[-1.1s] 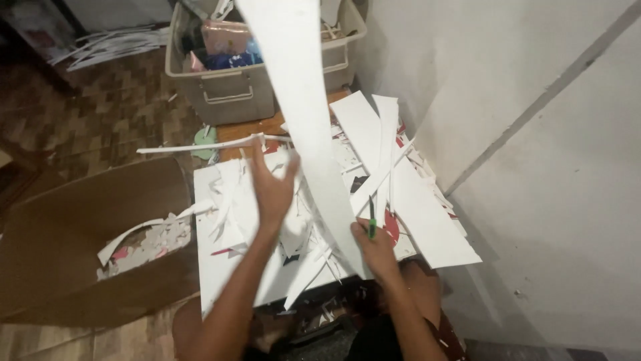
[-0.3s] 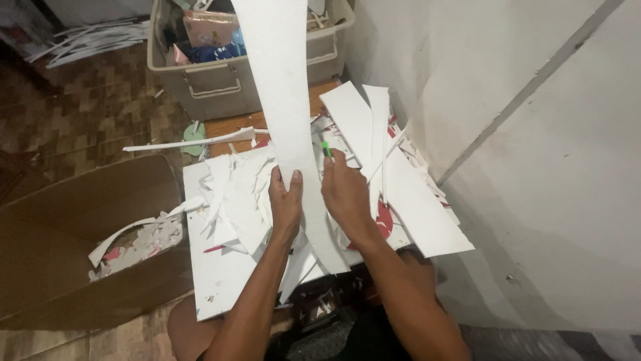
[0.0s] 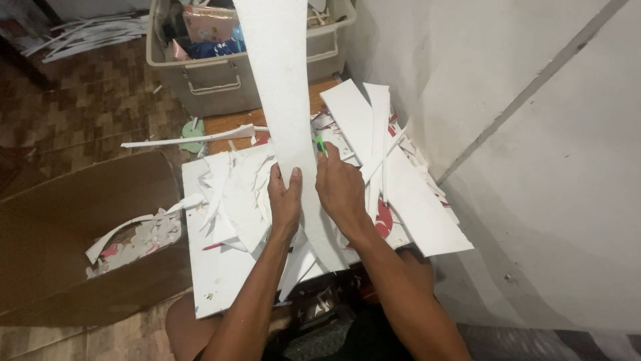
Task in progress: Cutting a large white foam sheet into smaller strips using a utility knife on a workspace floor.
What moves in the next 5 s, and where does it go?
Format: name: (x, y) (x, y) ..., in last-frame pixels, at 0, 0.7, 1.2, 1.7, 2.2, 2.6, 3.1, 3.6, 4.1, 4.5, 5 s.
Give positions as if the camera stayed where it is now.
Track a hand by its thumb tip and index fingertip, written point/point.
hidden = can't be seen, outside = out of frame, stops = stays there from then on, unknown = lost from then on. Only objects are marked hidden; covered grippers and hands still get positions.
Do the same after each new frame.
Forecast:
long curved white foam sheet: (286, 120) (294, 118) (291, 119) (288, 121) (290, 122) (290, 120) (289, 116) (292, 113) (285, 102) (274, 94) (267, 95)
green utility knife: (320, 144) (322, 92) (319, 87) (314, 100) (315, 118) (313, 136) (311, 161) (316, 185) (319, 221) (333, 250) (371, 245)
left hand: (300, 166)/(290, 155) (298, 169)/(293, 157) (293, 170)/(286, 154) (288, 165)/(279, 148) (291, 165)/(281, 146) (290, 161)/(280, 143) (290, 152)/(278, 133) (294, 149)/(280, 131) (286, 132)/(271, 117) (273, 121)/(267, 106) (268, 113)/(262, 102)
right hand: (325, 154)/(327, 148) (325, 104)/(327, 99) (322, 97)/(322, 97) (316, 111)/(317, 108) (315, 132)/(319, 121) (315, 150)/(317, 144) (314, 177)/(317, 165) (318, 204)/(320, 191) (324, 237)/(324, 222) (341, 266)/(337, 248) (375, 251)/(371, 266)

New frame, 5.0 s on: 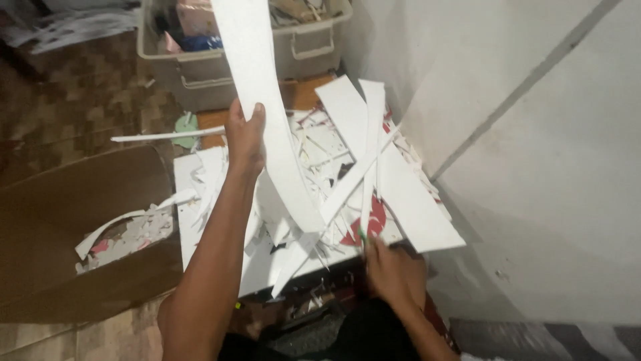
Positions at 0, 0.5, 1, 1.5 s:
long curved white foam sheet: (259, 85) (254, 110) (240, 109) (227, 108)
green utility knife: (364, 239) (351, 220) (377, 190) (338, 230)
thin white foam strip: hidden (305, 127) (339, 136) (323, 158)
left hand: (260, 104)/(254, 92) (262, 131)/(247, 120) (252, 139)/(234, 129) (241, 137)/(233, 126)
right hand: (368, 244)/(364, 259) (344, 214)/(340, 223) (359, 190)/(365, 191) (320, 232)/(324, 233)

